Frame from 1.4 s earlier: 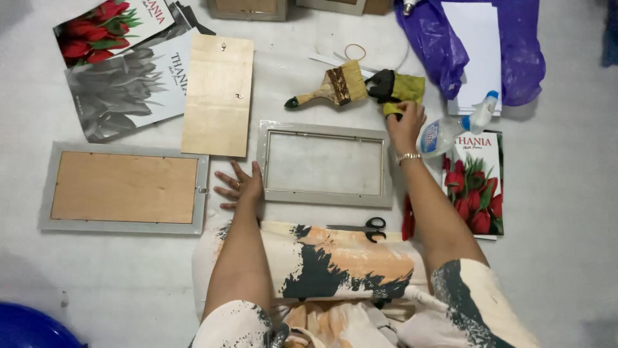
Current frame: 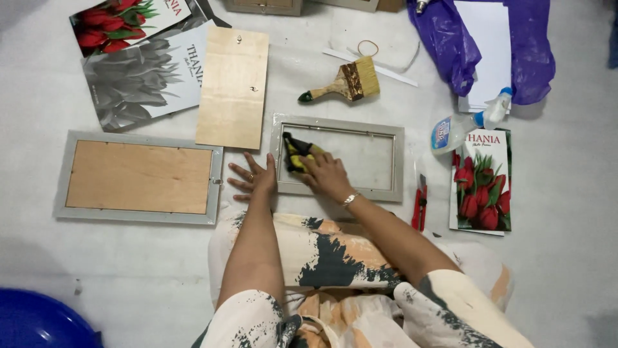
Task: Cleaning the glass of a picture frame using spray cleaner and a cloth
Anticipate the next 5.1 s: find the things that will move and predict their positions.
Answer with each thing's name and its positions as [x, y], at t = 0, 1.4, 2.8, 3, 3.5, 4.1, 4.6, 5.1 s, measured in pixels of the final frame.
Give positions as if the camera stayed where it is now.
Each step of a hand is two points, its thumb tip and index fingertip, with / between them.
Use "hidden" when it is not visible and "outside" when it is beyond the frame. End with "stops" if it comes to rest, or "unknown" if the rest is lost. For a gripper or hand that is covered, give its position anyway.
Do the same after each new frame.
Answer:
yellow and black cloth: [302, 157] [368, 174] [307, 168] [359, 170] [368, 175] [330, 171] [288, 169] [324, 175]
right hand: [303, 174]/[299, 157] [380, 183]/[372, 173] [311, 175]/[305, 164] [362, 179]/[355, 166] [375, 183]/[368, 171] [337, 182]/[330, 171] [289, 177]/[284, 168] [332, 186]/[327, 174]

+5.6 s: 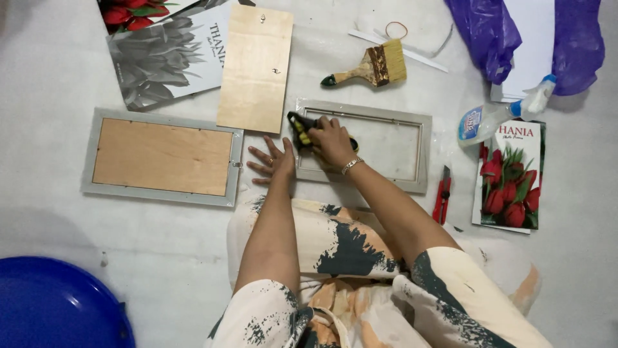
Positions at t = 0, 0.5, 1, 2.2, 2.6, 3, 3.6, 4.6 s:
yellow and black cloth: [311, 133] [322, 149] [321, 118] [324, 149] [335, 134] [359, 136] [378, 152] [400, 148]
right hand: [314, 149]/[312, 136] [321, 162]/[315, 151] [318, 120]/[314, 113] [326, 162]/[318, 154] [329, 149]/[324, 139] [355, 145]/[349, 138] [379, 162]/[369, 157] [403, 143]/[403, 133]

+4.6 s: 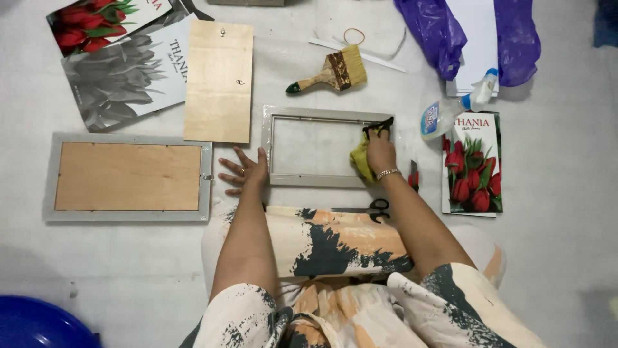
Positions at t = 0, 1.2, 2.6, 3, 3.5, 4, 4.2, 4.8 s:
yellow and black cloth: [369, 148] [362, 154] [296, 151] [287, 148] [374, 154] [296, 136] [293, 133] [306, 163]
right hand: [370, 143]/[370, 133] [369, 141]/[381, 136] [296, 141]/[300, 125] [285, 144]/[277, 131] [376, 151]/[367, 138] [291, 139]/[283, 128] [289, 139]/[279, 131] [297, 182]/[291, 174]

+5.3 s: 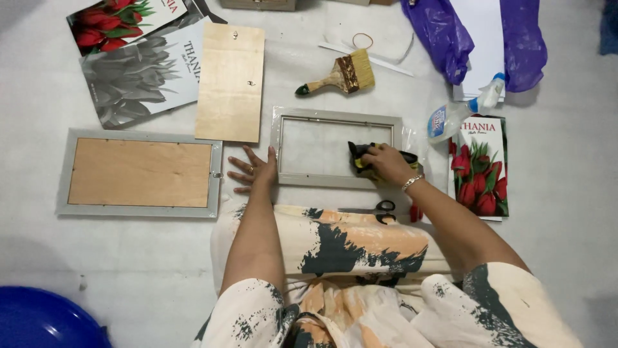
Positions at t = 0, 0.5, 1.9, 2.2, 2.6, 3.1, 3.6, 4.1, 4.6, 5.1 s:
yellow and black cloth: [372, 160] [299, 162] [359, 149] [365, 150] [290, 145] [377, 151] [300, 146] [312, 148] [361, 153] [290, 140]
right hand: [367, 173]/[365, 161] [290, 170]/[285, 163] [361, 152]/[356, 139] [366, 146]/[370, 134] [293, 147]/[286, 133] [380, 144]/[385, 134] [301, 145]/[300, 130] [316, 149]/[313, 134] [368, 144]/[372, 139] [292, 140]/[288, 125]

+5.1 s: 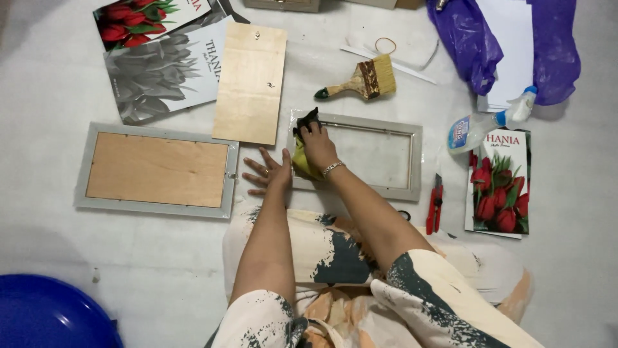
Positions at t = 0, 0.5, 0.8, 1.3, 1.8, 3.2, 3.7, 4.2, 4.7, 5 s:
yellow and black cloth: [306, 144] [389, 157] [336, 149] [315, 166] [317, 163] [315, 165] [396, 160] [341, 162] [384, 159] [331, 155]
left hand: [284, 148]/[259, 150] [285, 149]/[260, 151] [284, 149]/[259, 151] [284, 148]/[260, 150] [283, 147]/[259, 150] [280, 146]/[257, 148] [280, 149]/[256, 148] [303, 166]/[289, 158] [293, 160]/[289, 158] [287, 159]/[286, 156]
right hand: [308, 143]/[304, 129] [394, 161]/[381, 152] [336, 155]/[327, 144] [316, 179]/[307, 171] [318, 173]/[311, 167] [306, 174]/[301, 171] [387, 171]/[383, 174] [330, 176]/[324, 168] [378, 163]/[373, 148] [321, 163]/[316, 152]

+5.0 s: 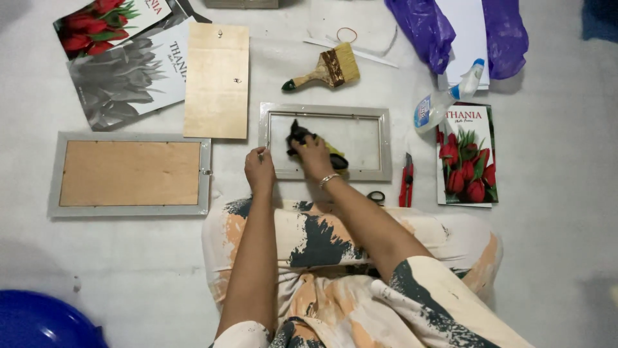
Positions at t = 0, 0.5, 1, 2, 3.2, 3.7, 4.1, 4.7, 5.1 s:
yellow and black cloth: [311, 147] [350, 144] [318, 153] [351, 164] [352, 153] [336, 156] [300, 155] [291, 148] [296, 167]
right hand: [302, 155]/[297, 145] [347, 151]/[347, 136] [314, 152]/[319, 138] [349, 157]/[358, 130] [359, 139]/[364, 129] [345, 145]/[352, 133] [307, 141]/[309, 127] [286, 138]/[279, 133] [289, 167]/[284, 159]

